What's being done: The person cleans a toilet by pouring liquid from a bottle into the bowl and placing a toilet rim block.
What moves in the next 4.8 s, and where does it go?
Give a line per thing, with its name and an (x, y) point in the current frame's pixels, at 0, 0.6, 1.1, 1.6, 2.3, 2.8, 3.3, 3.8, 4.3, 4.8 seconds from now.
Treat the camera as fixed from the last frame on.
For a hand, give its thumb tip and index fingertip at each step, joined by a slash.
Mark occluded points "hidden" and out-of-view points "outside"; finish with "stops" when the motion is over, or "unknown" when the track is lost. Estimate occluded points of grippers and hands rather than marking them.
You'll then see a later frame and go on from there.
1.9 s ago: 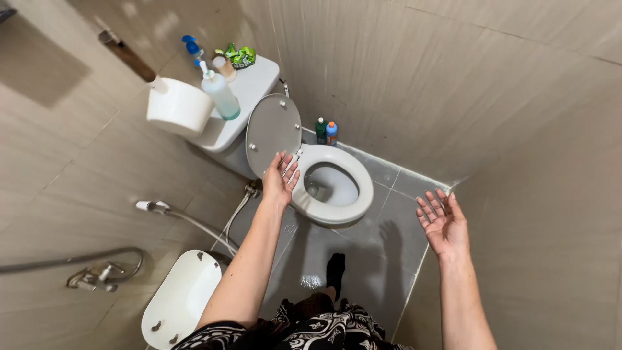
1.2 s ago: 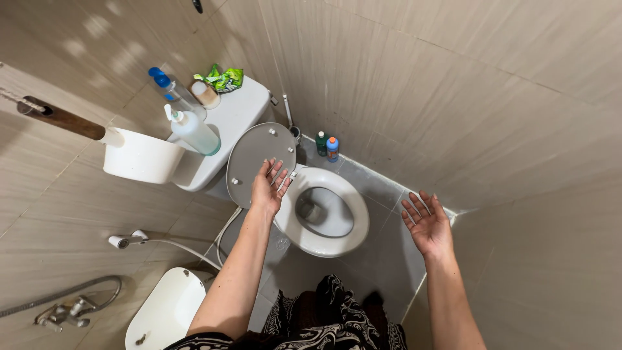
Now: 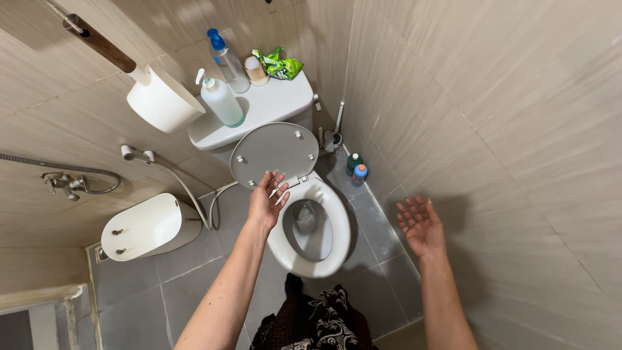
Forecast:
blue Vixal cleaner bottle: (360, 175) (360, 175) (360, 175) (360, 175) (360, 175) (362, 161) (361, 166) (351, 160) (344, 166) (334, 175)
orange bottle cap: (362, 167) (362, 167) (362, 167) (362, 167) (362, 167) (365, 159) (368, 157) (366, 141) (361, 139) (349, 135)
left hand: (267, 173)/(276, 173) (264, 126)/(275, 131) (287, 118)/(296, 122) (312, 117)/(319, 120) (324, 125)/(328, 125) (327, 128)/(330, 129) (335, 137)/(332, 133) (347, 133)/(343, 113) (337, 140)/(330, 119) (329, 142)/(330, 127)
right hand: (429, 201)/(416, 199) (385, 167)/(376, 166) (367, 147)/(363, 148) (357, 137)/(356, 137) (356, 151)/(359, 140) (359, 148)/(359, 144) (356, 142)/(358, 137) (345, 114)/(348, 107) (335, 106)/(349, 116) (324, 108)/(336, 113)

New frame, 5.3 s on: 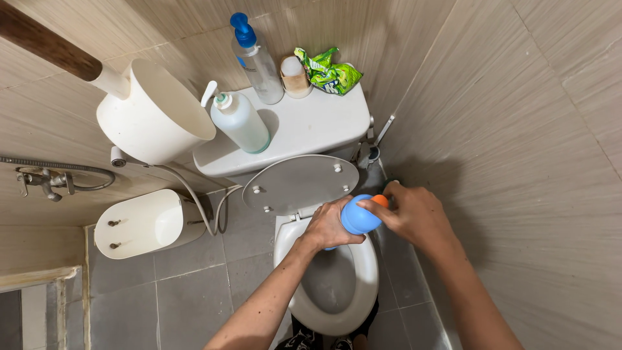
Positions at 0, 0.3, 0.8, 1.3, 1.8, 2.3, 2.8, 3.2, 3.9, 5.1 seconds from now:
blue Vixal cleaner bottle: (350, 222) (349, 221) (345, 224) (340, 232) (338, 239) (344, 257) (331, 279) (318, 278) (302, 293) (323, 314)
orange bottle cap: (380, 201) (375, 209) (369, 211) (366, 226) (361, 229) (371, 271) hidden hidden hidden hidden
left hand: (360, 241)/(358, 212) (358, 241)/(356, 211) (354, 245)/(353, 211) (349, 253)/(350, 217) (348, 258)/(347, 226) (356, 271)/(357, 244) (342, 294)/(348, 263) (305, 278)/(307, 235) (289, 273)/(291, 242) (292, 300)/(303, 281)
right hand: (364, 207)/(390, 204) (371, 219)/(365, 208) (363, 217)/(362, 201) (357, 236)/(358, 226) (353, 236)/(355, 222) (344, 284)/(363, 251) (312, 286)/(324, 273) (299, 277)/(320, 274) (290, 290)/(302, 290) (309, 312)/(324, 313)

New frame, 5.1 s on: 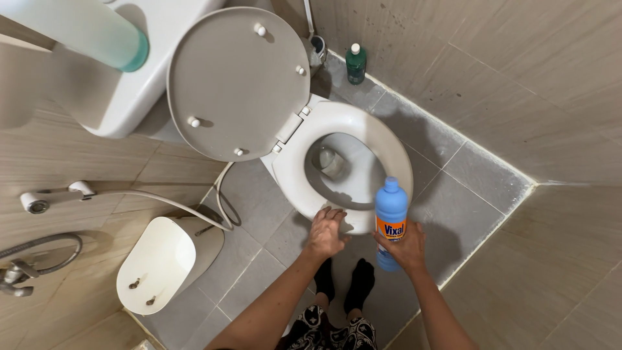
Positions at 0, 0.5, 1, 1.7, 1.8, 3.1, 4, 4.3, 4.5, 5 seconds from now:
blue Vixal cleaner bottle: (391, 226) (438, 242) (434, 246) (344, 200) (339, 190) (398, 209) (372, 198) (369, 212) (383, 219) (386, 221)
white toilet seat ring: (344, 169) (344, 169) (322, 159) (214, 95) (212, 93) (124, 25) stops
left hand: (347, 239)/(343, 212) (367, 251)/(361, 208) (321, 249)/(318, 195) (171, 138)/(162, 130) (172, 132)/(162, 124) (245, 172)/(194, 142) (265, 197)/(221, 169) stops
right hand: (374, 236)/(392, 224) (414, 245)/(438, 238) (409, 253)/(434, 242) (323, 217)/(351, 194) (318, 205)/(346, 183) (380, 216)/(403, 211) (362, 210)/(378, 200) (365, 226)/(378, 211) (382, 233)/(392, 216) (386, 237)/(394, 216)

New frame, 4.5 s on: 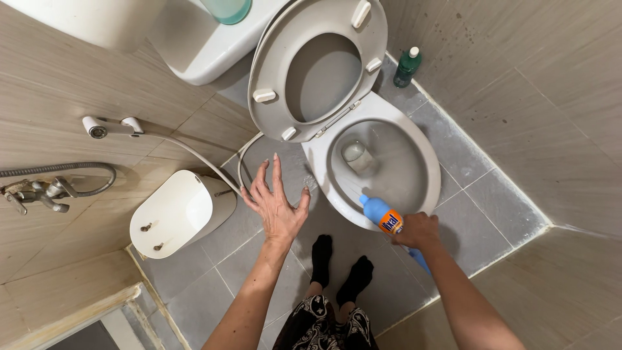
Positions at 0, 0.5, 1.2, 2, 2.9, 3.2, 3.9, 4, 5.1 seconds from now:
blue Vixal cleaner bottle: (398, 231) (399, 235) (375, 205) (377, 235) (453, 230) (462, 229) (433, 217) (440, 221) (446, 255)
left hand: (307, 192)/(275, 157) (309, 192)/(278, 157) (308, 195)/(277, 159) (309, 195)/(279, 160) (313, 196)/(282, 162) (313, 197)/(285, 163) (316, 197)/(287, 163) (315, 196)/(287, 162) (321, 195)/(292, 160)
right hand: (394, 245)/(406, 231) (396, 249)/(407, 231) (362, 206)/(370, 210) (367, 227)/(372, 233) (437, 238)/(462, 228) (453, 242)/(472, 226) (430, 231)/(434, 210) (436, 234)/(441, 213) (439, 265)/(452, 246)

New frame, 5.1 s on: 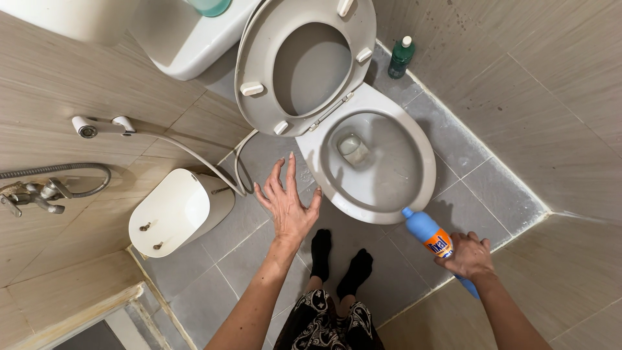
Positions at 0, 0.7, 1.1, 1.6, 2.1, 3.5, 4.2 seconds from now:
blue Vixal cleaner bottle: (444, 253) (425, 237) (418, 235) (418, 230) (423, 225) (384, 183) (399, 197)
right hand: (437, 263)/(450, 244) (416, 247)/(434, 235) (411, 247)/(425, 235) (412, 242)/(426, 230) (419, 238)/(435, 225) (374, 190)/(393, 184) (385, 200)/(402, 201)

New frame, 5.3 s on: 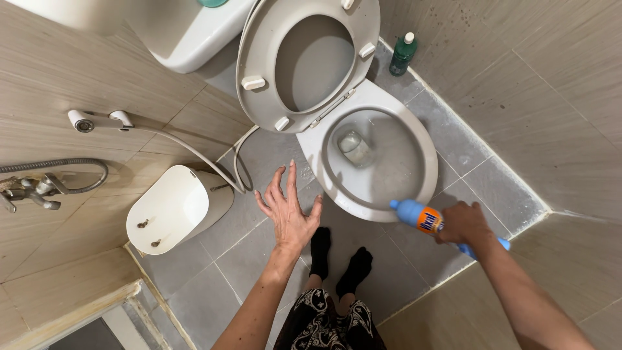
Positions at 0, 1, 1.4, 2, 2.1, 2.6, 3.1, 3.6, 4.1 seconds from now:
blue Vixal cleaner bottle: (444, 227) (414, 222) (386, 204) (368, 190) (367, 190) (362, 186) (341, 173) (345, 180) (346, 178)
orange bottle cap: hidden hidden hidden hidden hidden hidden hidden (398, 158) (376, 166)
left hand: (321, 200)/(292, 163) (321, 199)/(292, 162) (342, 207)/(313, 168) (376, 214)/(350, 172) (378, 214)/(348, 172) (374, 207)/(352, 170) (352, 193)/(333, 159) (350, 201)/(339, 166) (351, 199)/(341, 161)
right hand: (441, 244)/(445, 229) (406, 235)/(421, 216) (372, 215)/(391, 201) (349, 204)/(372, 186) (347, 204)/(369, 186) (343, 202)/(367, 181) (417, 179)/(404, 176) (395, 163)/(394, 149) (371, 177)/(365, 159)

